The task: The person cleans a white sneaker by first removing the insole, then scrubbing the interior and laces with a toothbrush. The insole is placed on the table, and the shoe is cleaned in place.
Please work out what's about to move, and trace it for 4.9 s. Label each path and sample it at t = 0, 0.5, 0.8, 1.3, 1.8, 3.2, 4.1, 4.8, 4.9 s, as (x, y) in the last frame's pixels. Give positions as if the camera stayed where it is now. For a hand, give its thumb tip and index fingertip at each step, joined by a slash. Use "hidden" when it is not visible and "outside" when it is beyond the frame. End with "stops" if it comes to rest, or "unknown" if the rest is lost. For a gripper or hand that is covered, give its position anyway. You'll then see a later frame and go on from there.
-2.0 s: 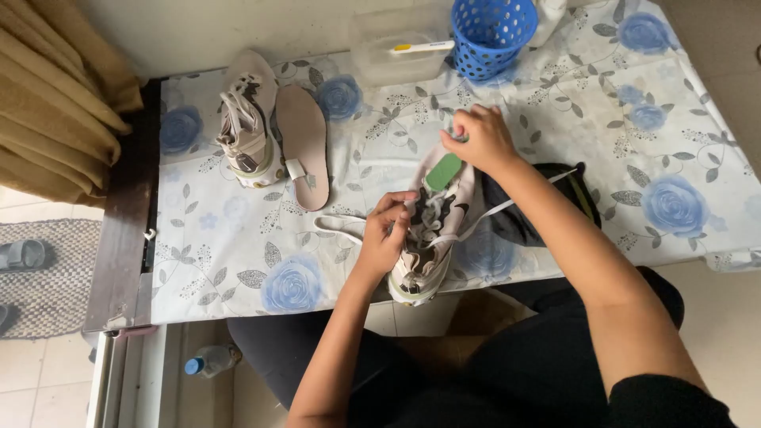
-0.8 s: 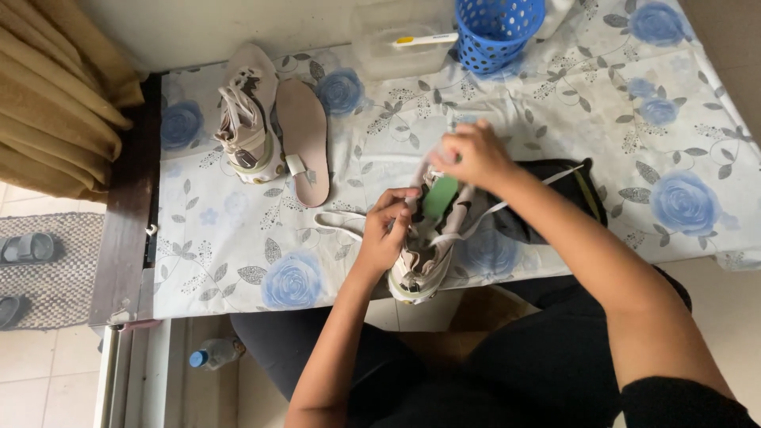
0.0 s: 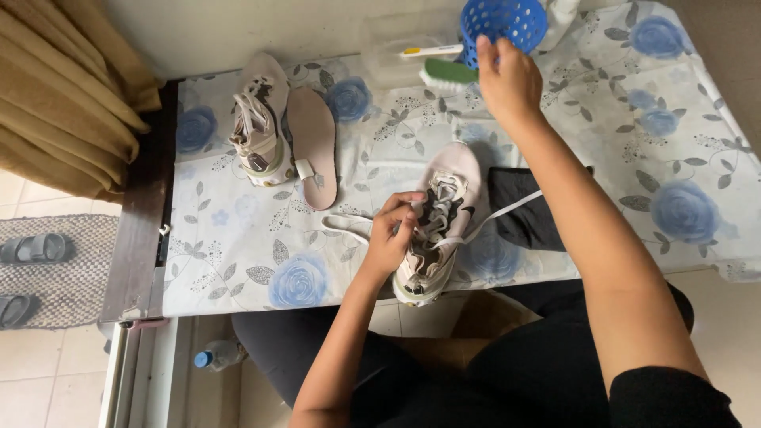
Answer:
white and beige sneaker with loose laces: (438, 224) (437, 225) (465, 218) (533, 198) (588, 145) (573, 161) stops
green scrub brush: (458, 74) (428, 59) stops
dark grey cloth with olive-green trim: (535, 209) (535, 209) (535, 209) (535, 209) (535, 209) (542, 178) (510, 209) (438, 242) (431, 250)
left hand: (412, 211)/(423, 234) (419, 223)/(421, 230) (450, 225)/(445, 236) (435, 222)/(435, 239) (432, 216)/(427, 219) (404, 231)/(400, 241) (548, 158)/(531, 158) (554, 147)/(548, 148) (552, 146)/(545, 145)
right hand: (481, 38)/(488, 67) (440, 144)/(448, 113) (455, 265)/(460, 213) (581, 199)/(589, 145) (639, 165)/(640, 149) (597, 166)/(590, 149) (519, 168)/(528, 180) (447, 238)/(447, 220) (440, 245)/(438, 227)

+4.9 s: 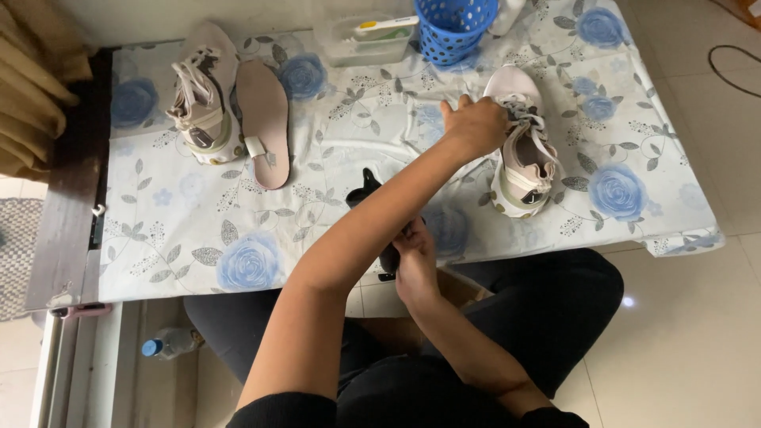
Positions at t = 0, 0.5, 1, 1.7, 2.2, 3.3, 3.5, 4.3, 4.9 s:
dark grey cloth with olive-green trim: (383, 226) (362, 249) (376, 218) (398, 197) (381, 195) (372, 157) (375, 151) (384, 146) (382, 145)
left hand: (502, 125)/(497, 125) (485, 156)/(467, 182) (437, 143)/(443, 161) (415, 60)/(410, 83) (403, 94)/(386, 68) (350, 163)/(329, 140) (374, 179)/(359, 151) (366, 139)/(355, 131) (376, 113)/(354, 97)
right hand: (395, 223)/(393, 205) (371, 240)/(372, 230) (401, 180)/(405, 165) (444, 171)/(451, 167) (332, 197)/(330, 188) (393, 130)/(417, 98) (367, 168)/(365, 140) (393, 176)/(388, 166) (378, 179)/(376, 164)

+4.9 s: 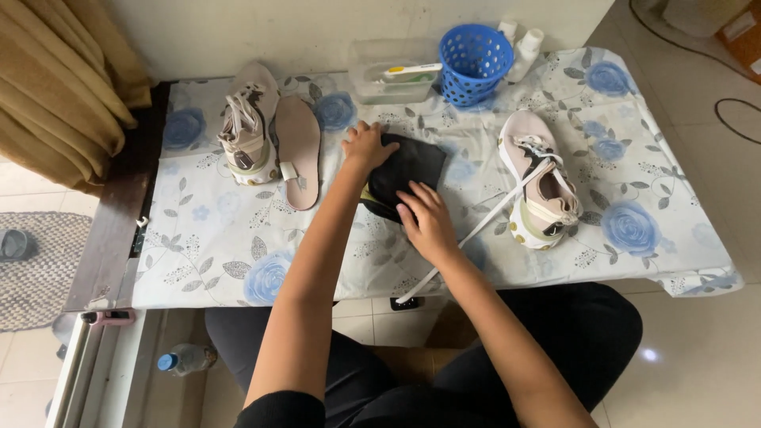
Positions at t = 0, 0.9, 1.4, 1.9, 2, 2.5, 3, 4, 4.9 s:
white and beige sneaker with loose laces: (536, 180) (536, 180) (536, 180) (536, 180) (536, 180) (532, 178) (496, 191) (379, 217) (384, 219)
dark grey cloth with olive-green trim: (403, 175) (393, 151) (396, 272) (414, 168) (415, 200) (413, 205) (413, 205) (413, 205) (407, 164)
left hand: (397, 147)/(378, 132) (364, 191)/(368, 182) (371, 287)/(372, 280) (380, 204)/(380, 199) (390, 243)/(386, 226) (494, 220)/(494, 183) (447, 144)/(456, 158) (402, 276)/(386, 264) (408, 277)/(407, 261)
right hand: (398, 205)/(397, 192) (410, 190)/(389, 166) (434, 299)/(409, 287) (435, 201)/(413, 182) (430, 218)/(426, 193) (563, 190)/(569, 186) (590, 141)/(578, 122) (437, 163)/(461, 154) (398, 202)/(382, 177)

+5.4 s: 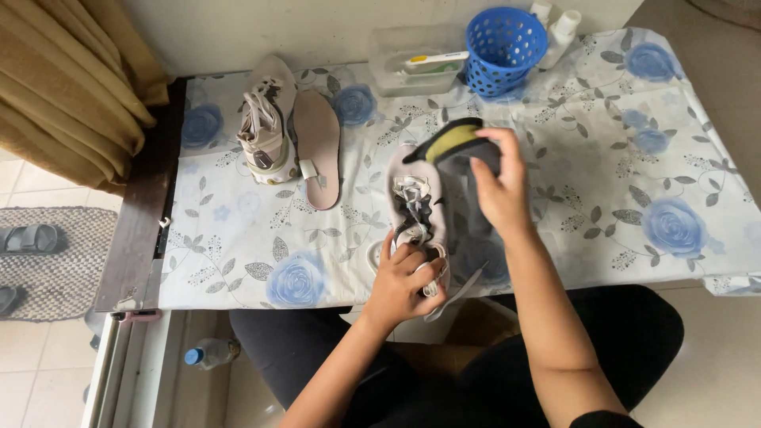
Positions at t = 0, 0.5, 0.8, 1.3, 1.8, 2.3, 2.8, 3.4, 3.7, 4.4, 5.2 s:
white and beige sneaker with loose laces: (417, 219) (421, 219) (425, 219) (425, 226) (427, 233) (428, 235) (427, 229) (428, 224) (434, 202) (432, 191) (427, 190)
dark grey cloth with olive-green trim: (461, 176) (524, 243) (572, 208) (580, 207) stops
left hand: (442, 280)/(443, 266) (445, 289)/(441, 265) (429, 282)/(436, 250) (399, 239)/(401, 214) (381, 249)/(376, 222) (422, 234)/(412, 240) (392, 235)/(401, 222) (433, 250)/(406, 212) (410, 208)/(418, 200) (434, 199)/(417, 193) (423, 203)/(415, 200)
right hand: (472, 159)/(475, 133) (545, 217)/(537, 182) (619, 189)/(664, 168) (446, 235)/(445, 220) (469, 237)/(485, 219) (434, 244)/(437, 236) (424, 259)/(445, 223) (443, 237)/(438, 214) (455, 195)/(445, 187) (439, 137)/(431, 131) (439, 68)/(444, 59)

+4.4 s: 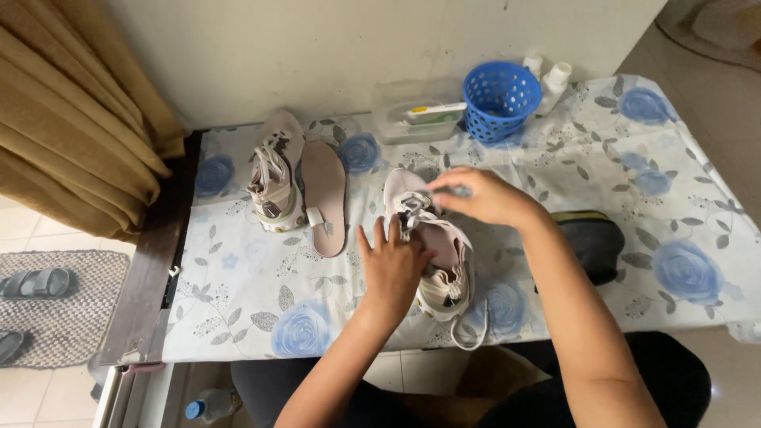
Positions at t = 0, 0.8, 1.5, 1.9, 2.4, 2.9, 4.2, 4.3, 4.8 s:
green scrub brush: (433, 118) (422, 120) (439, 111) (445, 118) (451, 108) (449, 128) (436, 263) stops
left hand: (432, 251)/(416, 245) (423, 253)/(415, 250) (432, 266)/(415, 248) (442, 260)/(420, 256) (425, 258)/(416, 261) (417, 259)/(412, 259) (425, 261)/(414, 237) (428, 259)/(408, 227) (412, 251)/(412, 226)
right hand: (435, 194)/(427, 187) (436, 120)/(440, 112) (472, 137)/(459, 116) (466, 155)/(465, 132) (466, 153)/(465, 113) (470, 159)/(461, 142) (449, 263)/(440, 258) stops

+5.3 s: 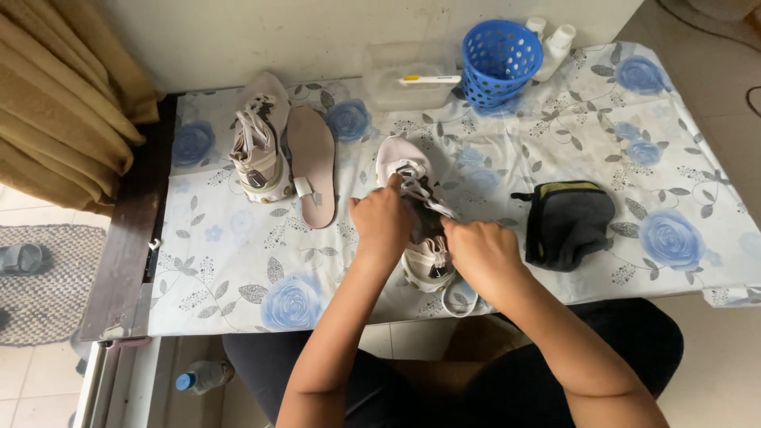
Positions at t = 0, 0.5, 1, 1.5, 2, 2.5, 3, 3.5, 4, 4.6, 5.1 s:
green scrub brush: (438, 225) (433, 224) (444, 225) (426, 212) (439, 215) (431, 213) (430, 214) (429, 214) (429, 214) (433, 221) (443, 227)
left hand: (396, 206)/(397, 185) (397, 209)/(401, 182) (420, 219)/(418, 204) (420, 230)/(412, 232) (406, 234)/(406, 221) (399, 232)/(396, 229) (405, 228)/(399, 229) (413, 222)/(412, 215) (414, 220)/(417, 214) (408, 224)/(413, 220) (405, 222)/(407, 220)
right hand: (459, 241)/(456, 240) (450, 235)/(449, 243) (448, 235)/(440, 213) (433, 217)/(439, 227) (442, 224)/(442, 212) (443, 233)/(443, 225) (453, 239)/(441, 226) (434, 219)/(434, 214) (438, 217)/(431, 205) (442, 229)/(430, 207) (444, 236)/(439, 219)

